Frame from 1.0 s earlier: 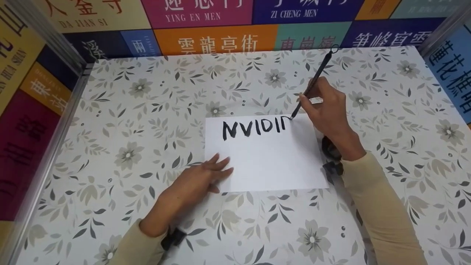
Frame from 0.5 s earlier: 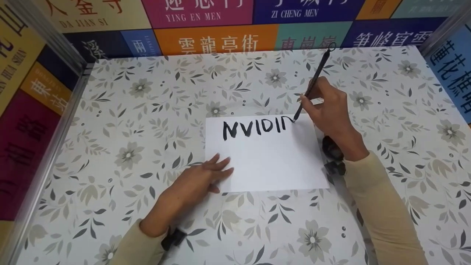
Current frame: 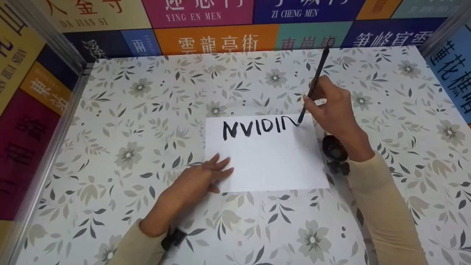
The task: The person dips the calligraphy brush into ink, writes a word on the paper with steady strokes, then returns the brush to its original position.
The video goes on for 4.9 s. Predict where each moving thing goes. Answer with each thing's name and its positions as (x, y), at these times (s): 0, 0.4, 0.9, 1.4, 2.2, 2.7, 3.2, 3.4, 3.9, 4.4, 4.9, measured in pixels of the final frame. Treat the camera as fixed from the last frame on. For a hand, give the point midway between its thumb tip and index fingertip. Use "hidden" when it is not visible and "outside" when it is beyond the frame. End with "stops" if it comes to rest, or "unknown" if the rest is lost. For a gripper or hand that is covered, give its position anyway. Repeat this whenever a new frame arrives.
black calligraphy brush: (313, 86) (313, 85) (310, 86) (312, 86) (314, 84) (330, 76) (374, 71) (373, 90) (364, 139) (356, 144) (354, 143)
right hand: (314, 90) (309, 89) (307, 90) (309, 90) (311, 89) (324, 80) (366, 78) (371, 92) (365, 125) (357, 133) (354, 134)

